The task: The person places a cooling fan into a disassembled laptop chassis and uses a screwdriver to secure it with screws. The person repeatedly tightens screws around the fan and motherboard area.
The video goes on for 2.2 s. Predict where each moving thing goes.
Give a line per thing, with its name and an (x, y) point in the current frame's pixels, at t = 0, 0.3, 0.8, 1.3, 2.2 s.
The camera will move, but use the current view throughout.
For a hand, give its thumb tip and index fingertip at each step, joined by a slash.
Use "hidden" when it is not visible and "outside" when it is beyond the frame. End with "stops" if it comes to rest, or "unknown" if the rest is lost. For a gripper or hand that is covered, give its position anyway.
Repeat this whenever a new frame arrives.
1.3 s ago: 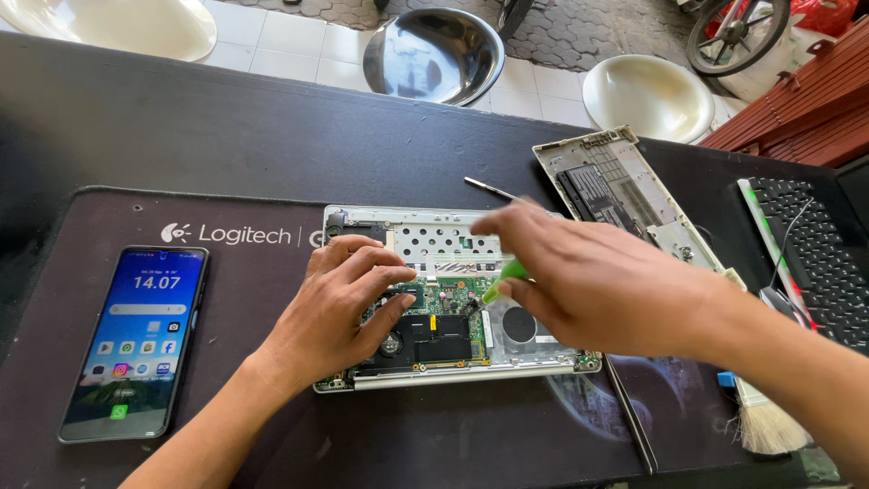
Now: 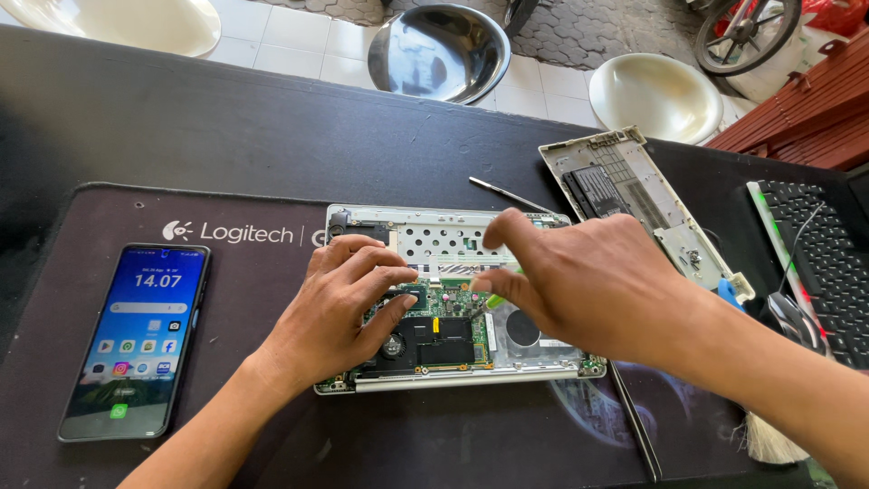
green and yellow screwdriver: (498, 296) (510, 285) (511, 287) (504, 276) (498, 298)
left hand: (407, 300)/(413, 284) (406, 299)/(412, 283) (409, 307)/(416, 289) (415, 312)/(434, 283) (419, 301)/(437, 277)
right hand: (495, 281)/(499, 247) (495, 293)/(502, 262) (523, 290)/(516, 273) (544, 231)/(525, 247) (522, 293)/(511, 290)

